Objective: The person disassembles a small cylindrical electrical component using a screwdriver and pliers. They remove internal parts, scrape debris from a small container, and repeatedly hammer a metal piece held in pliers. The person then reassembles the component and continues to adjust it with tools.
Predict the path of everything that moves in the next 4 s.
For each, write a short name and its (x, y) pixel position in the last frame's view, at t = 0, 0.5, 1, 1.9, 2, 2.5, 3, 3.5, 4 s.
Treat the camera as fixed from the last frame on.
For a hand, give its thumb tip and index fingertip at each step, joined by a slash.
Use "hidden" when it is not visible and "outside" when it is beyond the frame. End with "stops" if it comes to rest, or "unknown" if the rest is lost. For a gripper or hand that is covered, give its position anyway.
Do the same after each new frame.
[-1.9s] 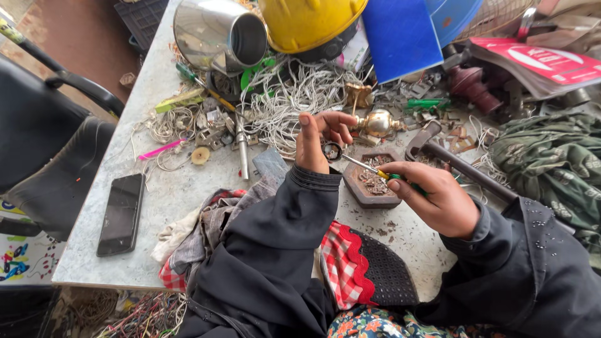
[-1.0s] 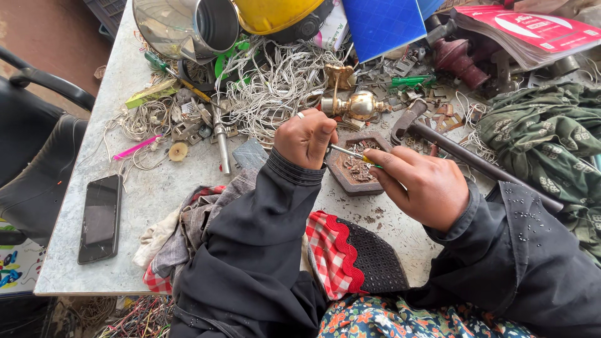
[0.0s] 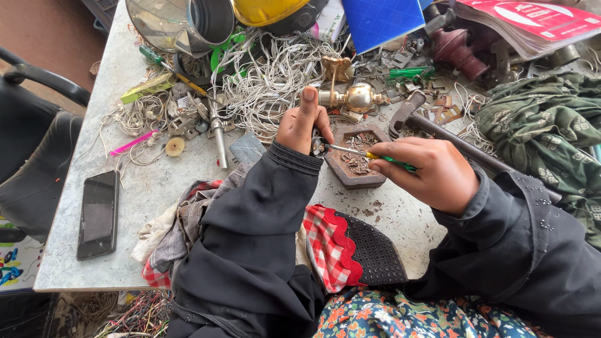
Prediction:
green-handled screwdriver with yellow collar: (372, 156) (379, 153) (379, 162) (385, 153) (382, 153) (392, 126) (418, 117) (425, 123) (437, 119)
black cylindrical socket housing: (317, 145) (331, 146) (334, 151) (323, 139) (322, 139) (339, 140) (384, 135) (394, 135) (400, 131)
small white ceramic insert: hidden hidden hidden (326, 142) (325, 141) (347, 139) (395, 133) (405, 134) (421, 130)
left hand: (304, 92)/(325, 139) (339, 101)/(336, 138) (343, 98)/(341, 143) (304, 79)/(333, 133) (302, 80)/(334, 132) (330, 93)/(362, 125) (394, 148)/(396, 119) (399, 149)/(398, 124) (400, 149)/(401, 123)
right hand: (375, 169)/(373, 153) (381, 167)/(380, 149) (386, 174)/(379, 156) (392, 167)/(388, 148) (389, 165)/(382, 149) (386, 147)/(381, 131) (410, 139)/(408, 123) (413, 145)/(421, 124) (428, 142)/(432, 120)

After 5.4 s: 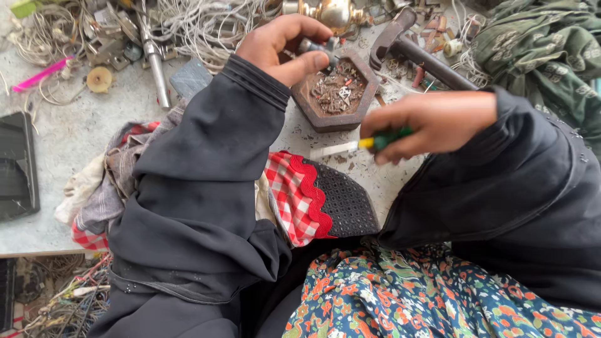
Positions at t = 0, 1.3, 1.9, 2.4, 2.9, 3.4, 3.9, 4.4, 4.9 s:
green-handled screwdriver with yellow collar: (366, 143) (429, 27) (421, 108) (380, 64) (385, 49) (370, 42) (372, 45) (362, 43) (377, 31)
black cylindrical socket housing: (321, 56) (316, 5) outside (308, 27) (332, 28) (307, 11) (292, 13) (297, 13) (302, 9)
short silver metal sleeve: (308, 46) hidden hidden hidden hidden hidden hidden hidden outside
left hand: (325, 60)/(325, 35) outside outside outside (327, 27)/(327, 9) outside outside outside outside
right hand: (383, 164)/(367, 151) (413, 64)/(414, 43) (429, 132)/(399, 105) (387, 89)/(370, 49) (398, 68)/(381, 40) (383, 60)/(360, 35) (378, 71)/(368, 30) (366, 65)/(359, 28) (384, 60)/(373, 17)

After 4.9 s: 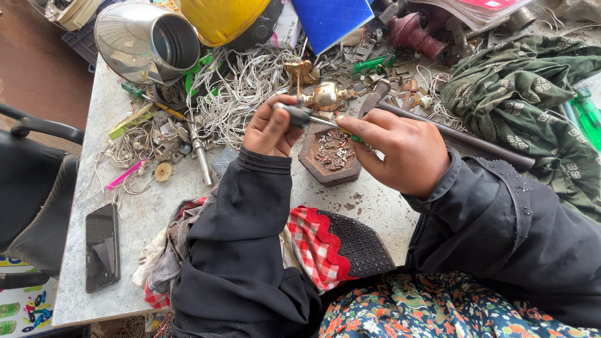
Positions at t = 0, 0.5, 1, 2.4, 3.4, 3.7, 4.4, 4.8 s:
green-handled screwdriver with yellow collar: (345, 131) (351, 124) (363, 120) (369, 126) (422, 79) (404, 92) (412, 97) (409, 94)
black cylindrical socket housing: (296, 115) (297, 105) (345, 127) (354, 136) (330, 128) (329, 135) hidden hidden
short silver metal sleeve: (281, 109) (281, 104) (328, 126) (335, 132) (364, 87) (372, 74) stops
left hand: (281, 111)/(289, 101) (287, 115)/(285, 92) (335, 140)/(335, 112) (337, 139)/(323, 137) (318, 120)/(309, 125) (323, 125)/(317, 121) (371, 182)/(353, 117) (364, 180)/(352, 112)
right hand: (355, 147)/(339, 123) (357, 141)/(350, 119) (354, 138)/(344, 117) (346, 152)/(359, 129) (424, 91)/(424, 69) (395, 120)/(394, 113) (430, 96)/(422, 87) (422, 118)/(413, 108)

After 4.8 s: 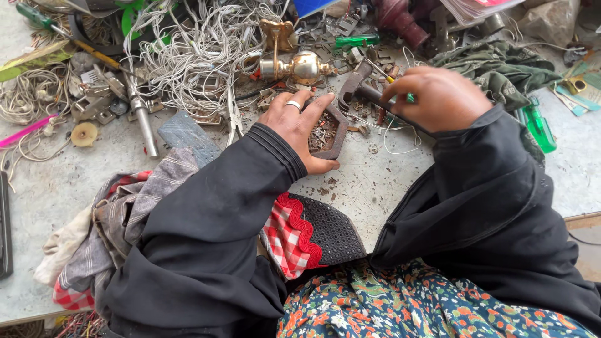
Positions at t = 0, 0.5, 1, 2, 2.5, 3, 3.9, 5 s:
small white ceramic insert: hidden hidden hidden (342, 107) (331, 114) (323, 116) stops
hexagonal brown container: (317, 131) (280, 121) (278, 122) (317, 136) stops
left hand: (333, 167)/(330, 92) (305, 137)/(283, 79) (281, 94)/(253, 78) (329, 135)/(311, 92) (330, 132)/(328, 102) (313, 131)/(319, 103) (320, 135)/(322, 111) (323, 131)/(328, 98)
right hand: (396, 108)/(388, 98) (426, 72)/(417, 65) (420, 84)/(408, 78) (352, 119)/(336, 95) (337, 126)/(333, 102) (338, 126)/(337, 101) (344, 118)/(337, 109) (343, 117)/(338, 105)

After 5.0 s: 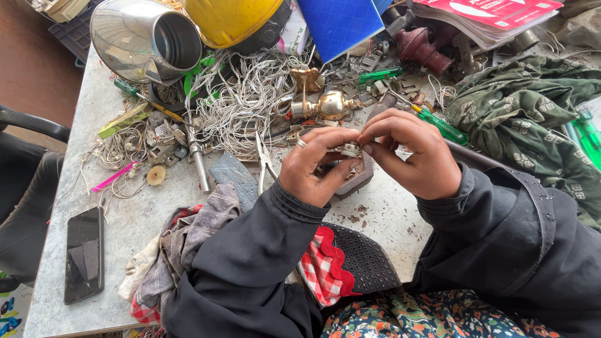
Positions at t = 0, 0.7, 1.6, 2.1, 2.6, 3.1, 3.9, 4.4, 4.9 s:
green-handled screwdriver with yellow collar: (421, 111) (421, 111) (421, 111) (421, 111) (421, 111) (421, 111) (426, 85) (372, 132) (371, 137)
small white ceramic insert: (351, 148) (353, 153) (352, 150) (354, 154) (352, 152) (333, 139) (323, 123) stops
left hand: (352, 163)/(353, 133) (353, 160)/(352, 136) (350, 158)/(353, 141) (350, 159)/(351, 151) (348, 158)/(348, 144) (332, 142)/(336, 129) (316, 128)/(323, 108) (313, 128)/(317, 106) (317, 130)/(318, 108)
right hand: (370, 148)/(364, 138) (369, 158)/(362, 144) (365, 154)/(363, 142) (362, 161)/(360, 145) (364, 150)/(360, 139) (427, 99)/(428, 91) (432, 98)/(438, 87) (392, 144)/(376, 125) (391, 146)/(373, 129)

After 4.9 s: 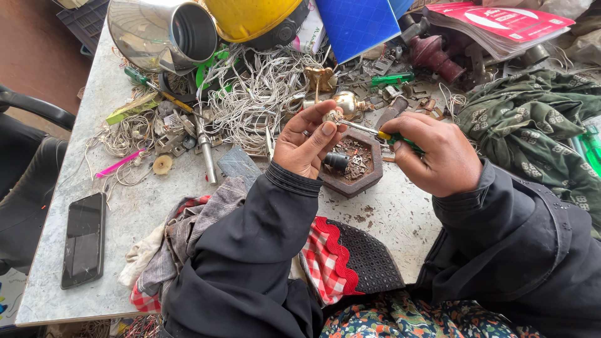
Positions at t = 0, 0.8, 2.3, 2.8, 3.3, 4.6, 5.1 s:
left hand: (328, 127)/(330, 105) (301, 109)/(306, 111) (317, 117)/(325, 98) (322, 120)/(326, 100) (333, 131)/(331, 108) unknown
right hand: (402, 146)/(385, 129) (391, 150)/(379, 133) (391, 150)/(372, 123) (394, 150)/(371, 125) (376, 153)/(365, 127) (408, 151)/(401, 135) unknown

